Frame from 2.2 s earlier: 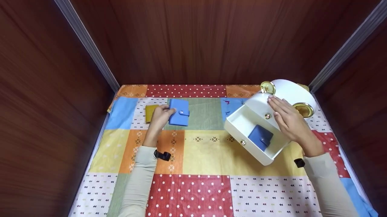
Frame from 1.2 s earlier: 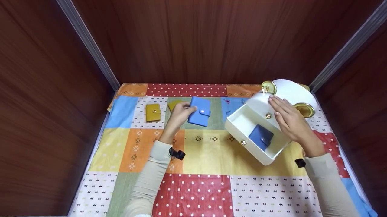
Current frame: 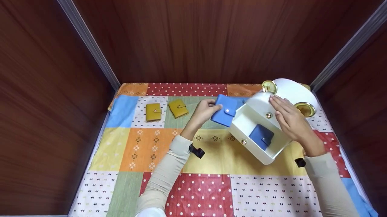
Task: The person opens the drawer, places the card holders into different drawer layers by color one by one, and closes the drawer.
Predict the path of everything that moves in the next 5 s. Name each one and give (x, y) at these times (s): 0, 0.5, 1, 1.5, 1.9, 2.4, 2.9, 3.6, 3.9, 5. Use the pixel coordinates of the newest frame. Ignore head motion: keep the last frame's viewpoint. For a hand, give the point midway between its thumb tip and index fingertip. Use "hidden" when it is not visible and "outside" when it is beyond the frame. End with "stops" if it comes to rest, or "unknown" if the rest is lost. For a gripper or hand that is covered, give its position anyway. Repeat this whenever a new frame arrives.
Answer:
blue card holder: (224, 110) (232, 110) (237, 113) (243, 114) (247, 116) (249, 119) (248, 120) (249, 122) (249, 122) (245, 121)
left hand: (224, 103) (231, 104) (237, 105) (243, 108) (248, 110) (250, 112) (251, 113) (250, 117) (248, 118) (246, 111)

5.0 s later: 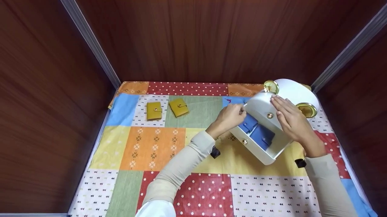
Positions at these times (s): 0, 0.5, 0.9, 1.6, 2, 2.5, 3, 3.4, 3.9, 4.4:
white rectangular drawer with gold knob: (256, 136) (256, 136) (256, 136) (257, 136) (257, 136) (258, 134) (260, 131) (262, 130) (263, 129) (264, 126)
left hand: (247, 111) (244, 124) (241, 136) (246, 144) (247, 143) (251, 141) (253, 137) (255, 134) (259, 132) (263, 129)

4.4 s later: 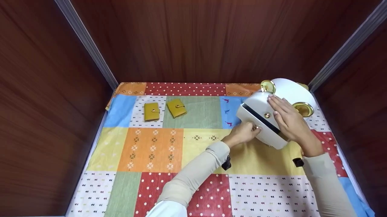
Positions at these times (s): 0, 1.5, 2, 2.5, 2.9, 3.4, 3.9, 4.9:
left hand: (261, 129) (265, 125) (254, 131) (256, 133) (258, 135) (257, 134) (257, 135) (253, 137)

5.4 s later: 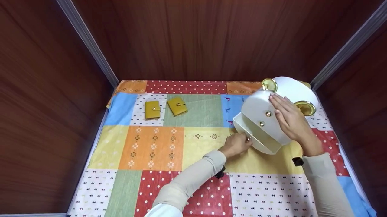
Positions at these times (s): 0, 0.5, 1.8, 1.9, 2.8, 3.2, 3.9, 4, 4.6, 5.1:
left hand: (252, 140) (248, 144) (241, 152) (241, 152) (221, 128) (205, 113) (183, 107) (181, 107) (178, 109) (177, 109)

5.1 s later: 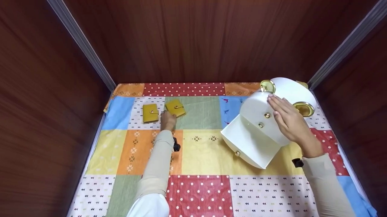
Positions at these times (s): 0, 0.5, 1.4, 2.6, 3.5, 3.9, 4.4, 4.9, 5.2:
yellow card holder: (175, 108) (179, 110) (179, 110) (179, 115) (183, 111) (186, 110) (191, 109) (195, 109) (200, 109)
left hand: (175, 112) (175, 116) (179, 114) (178, 114) (182, 110) (185, 108) (189, 106) (194, 106) (198, 106)

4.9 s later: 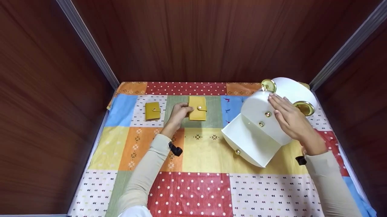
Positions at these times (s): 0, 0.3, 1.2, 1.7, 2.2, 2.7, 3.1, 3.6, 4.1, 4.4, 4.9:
yellow card holder: (197, 108) (201, 108) (211, 111) (216, 112) (221, 115) (226, 116) (231, 120) (236, 122) (241, 125) (244, 128) (249, 131)
left hand: (196, 105) (200, 106) (209, 107) (215, 109) (219, 111) (224, 113) (229, 116) (235, 118) (240, 121) (243, 123) (249, 126)

